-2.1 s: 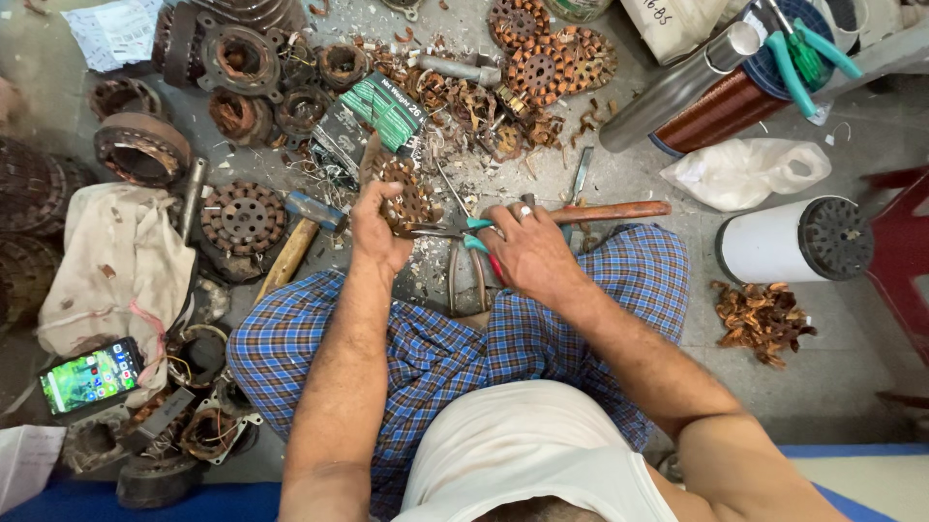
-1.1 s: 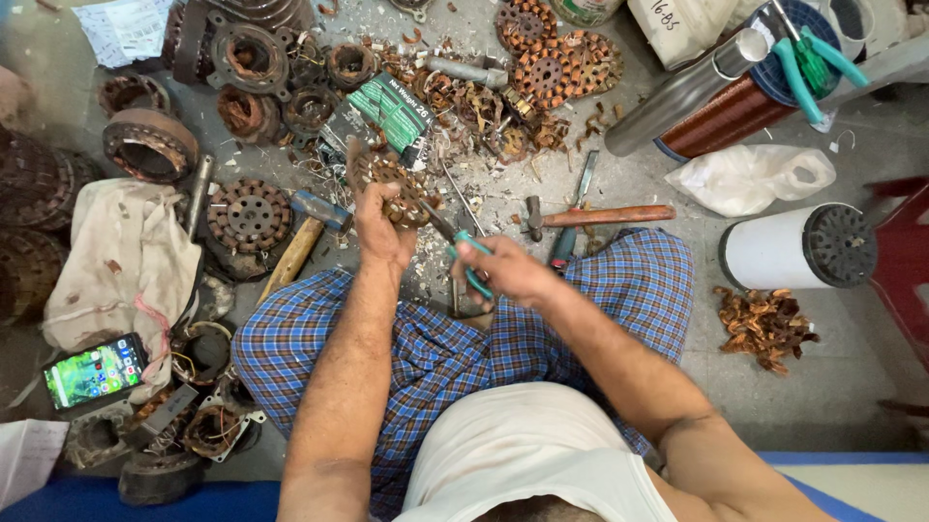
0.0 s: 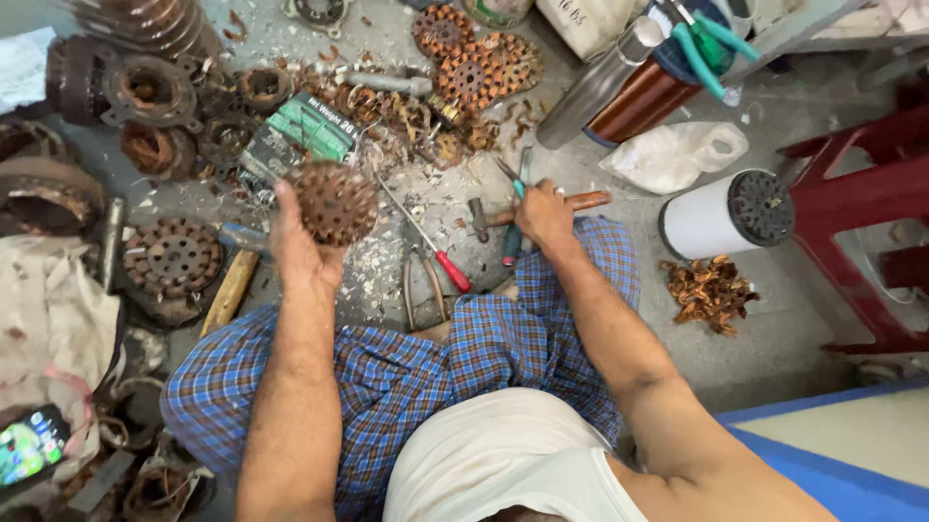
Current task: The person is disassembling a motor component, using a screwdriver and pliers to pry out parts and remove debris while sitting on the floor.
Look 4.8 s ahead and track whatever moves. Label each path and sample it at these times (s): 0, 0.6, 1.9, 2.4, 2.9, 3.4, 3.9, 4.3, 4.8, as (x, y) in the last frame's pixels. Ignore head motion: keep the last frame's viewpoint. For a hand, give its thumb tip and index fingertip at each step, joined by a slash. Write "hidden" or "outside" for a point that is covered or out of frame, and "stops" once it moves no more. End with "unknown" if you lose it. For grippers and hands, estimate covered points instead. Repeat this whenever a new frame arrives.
round slotted motor stator: (335, 203) (320, 220) stops
teal-handled pliers: (520, 186) (466, 189) stops
long rusty metal pliers: (421, 283) (421, 283) (396, 255) (386, 252) (375, 248) stops
left hand: (278, 187)/(294, 187) (306, 213)/(293, 213) (330, 244)/(322, 218) (333, 244)/(325, 218) (326, 243)/(314, 219) stops
right hand: (516, 204)/(529, 198) (420, 263)/(423, 248) (383, 270)/(400, 274) (377, 266)/(393, 246) (366, 273)/(386, 267) (381, 263)/(401, 265) (377, 268)/(393, 265) (372, 276)/(382, 267) (369, 256)/(389, 239)

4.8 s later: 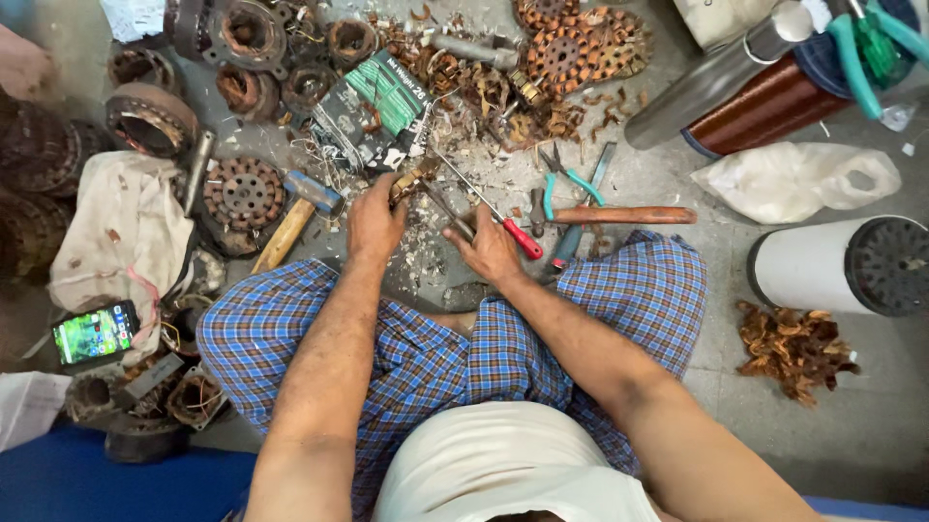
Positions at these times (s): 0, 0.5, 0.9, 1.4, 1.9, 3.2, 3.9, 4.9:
right hand: (445, 226)/(469, 213) (454, 237)/(467, 240) (437, 239)/(454, 223) (445, 229)/(471, 222) (449, 241)/(468, 252) (450, 236)/(466, 244) (436, 243)/(461, 225) (446, 236)/(464, 249)

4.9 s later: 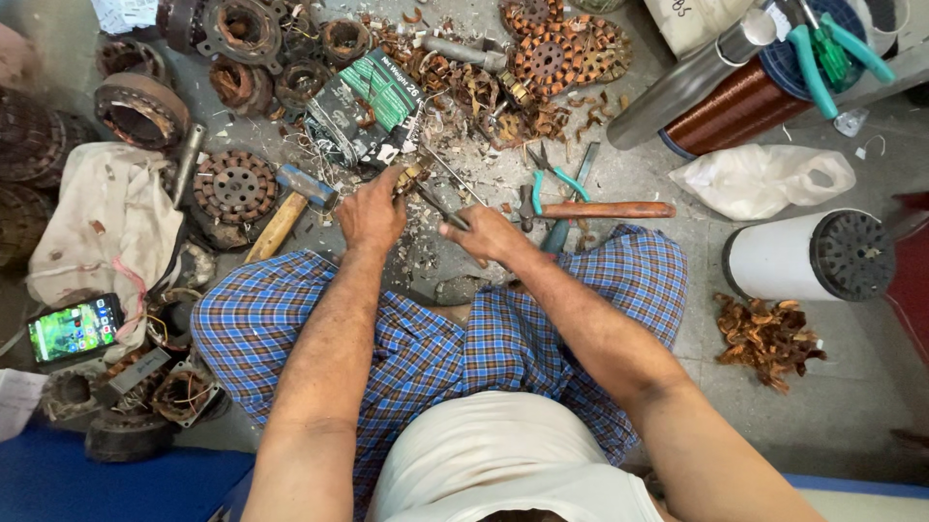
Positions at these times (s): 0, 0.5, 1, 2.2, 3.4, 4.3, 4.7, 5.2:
right hand: (442, 230)/(459, 243) (442, 230)/(454, 237) (429, 241)/(453, 229) (435, 226)/(451, 217) (442, 235)/(456, 244) (433, 250)/(446, 239) (434, 243)/(456, 237) (446, 240)/(460, 251)

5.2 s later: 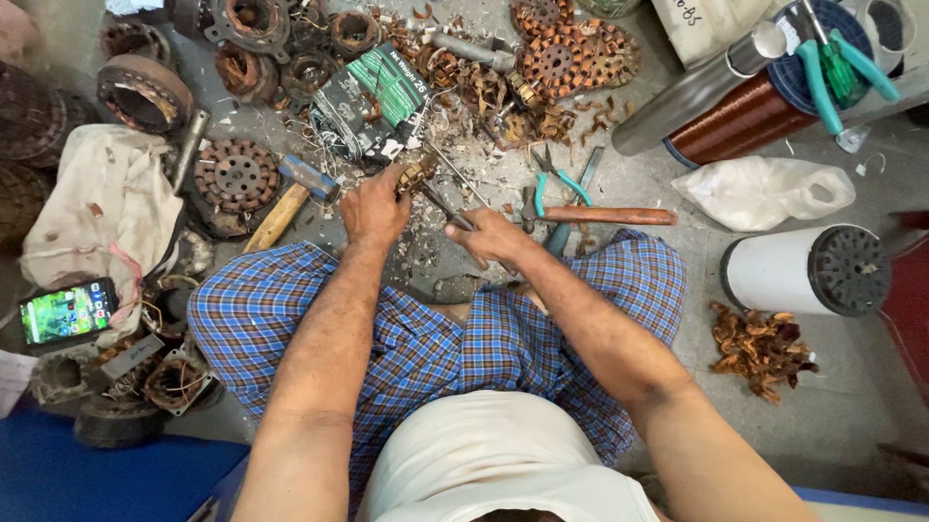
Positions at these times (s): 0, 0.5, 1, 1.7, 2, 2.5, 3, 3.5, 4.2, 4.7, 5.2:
right hand: (448, 232)/(461, 244) (432, 235)/(456, 212) (437, 225)/(460, 220) (443, 233)/(457, 243) (433, 242)/(451, 234) (442, 226)/(469, 220) (444, 232)/(459, 244) (442, 228)/(461, 213) (441, 222)/(466, 217) (442, 234)/(452, 240) (434, 239)/(458, 214)

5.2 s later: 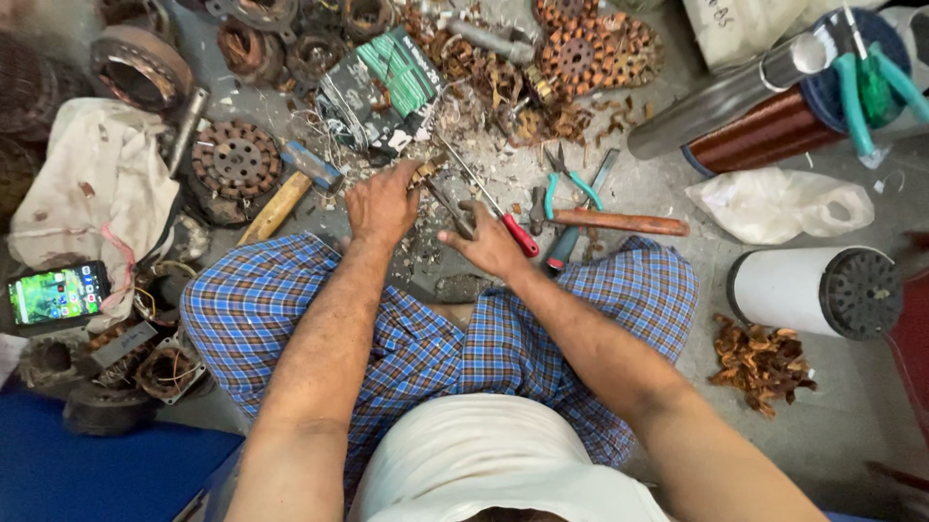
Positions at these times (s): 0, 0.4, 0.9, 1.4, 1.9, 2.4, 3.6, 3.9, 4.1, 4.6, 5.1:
round slotted motor stator: (424, 171) (422, 175) (422, 171) (420, 172) (419, 178) (420, 175) (421, 177) (423, 187) (415, 195) (425, 210) (443, 221)
long rusty metal pliers: (460, 219) (462, 217) (465, 219) (458, 219) (462, 223) (465, 226) (452, 222) (453, 232) (468, 264) (489, 281) (489, 281)
red-handled screwdriver: (493, 204) (493, 204) (493, 204) (493, 204) (493, 204) (493, 204) (493, 204) (493, 204) (493, 204) (491, 212) (525, 211)
left hand: (418, 197)/(414, 170) (416, 199)/(415, 172) (414, 196)/(409, 163) (415, 197)/(414, 167) (414, 191)/(405, 165) (415, 195)/(409, 165) (420, 199)/(416, 174) (408, 201)/(414, 174) (395, 190)/(409, 169) (412, 189)/(401, 176) (449, 252)/(428, 183)
right hand: (440, 239)/(464, 213) (446, 232)/(469, 226) (454, 228)/(470, 242) (436, 245)/(460, 230) (446, 227)/(474, 216) (452, 236)/(457, 240) (434, 238)/(456, 229) (444, 245)/(459, 233) (472, 282)/(476, 273) (513, 241)/(520, 217) (552, 236)/(552, 217)

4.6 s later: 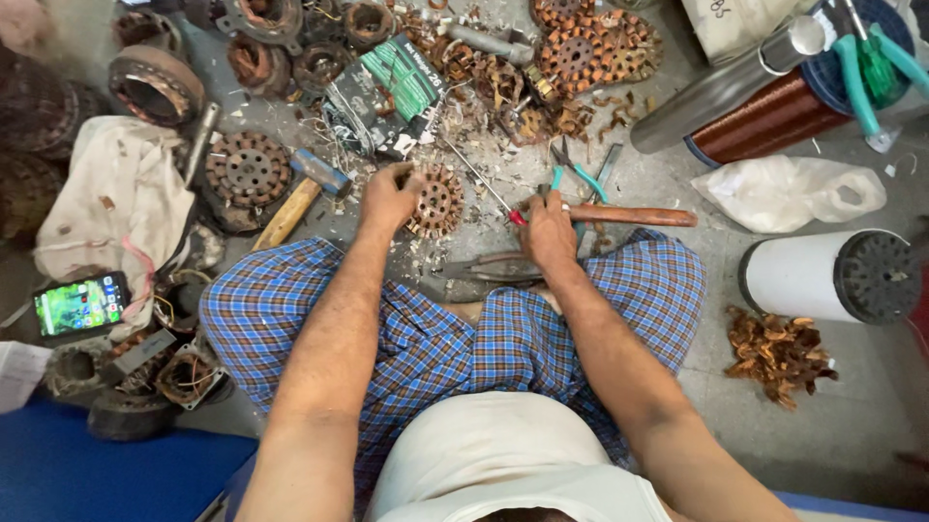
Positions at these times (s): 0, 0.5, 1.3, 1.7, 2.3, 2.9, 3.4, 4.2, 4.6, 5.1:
round slotted motor stator: (433, 199) (450, 209) stops
red-handled screwdriver: (498, 199) (530, 198) (552, 215) (541, 175) (517, 165) (506, 194) (551, 190) (554, 202) (555, 195) (542, 188)
left hand: (419, 178)/(408, 165) (457, 241)/(435, 172) (459, 256)/(449, 173) (462, 250)/(452, 172) (460, 251)/(456, 175) (451, 257)/(456, 186) (459, 254)/(439, 176) (458, 255)/(442, 175) stops
right hand: (521, 229)/(528, 204) (560, 223)/(560, 203) (591, 225)/(585, 220) (571, 167)/(571, 164) (520, 195)/(549, 192) (514, 215)/(523, 216) (569, 199)/(572, 199) (583, 210)/(588, 209) (587, 202)/(590, 201) (571, 191)/(569, 192)

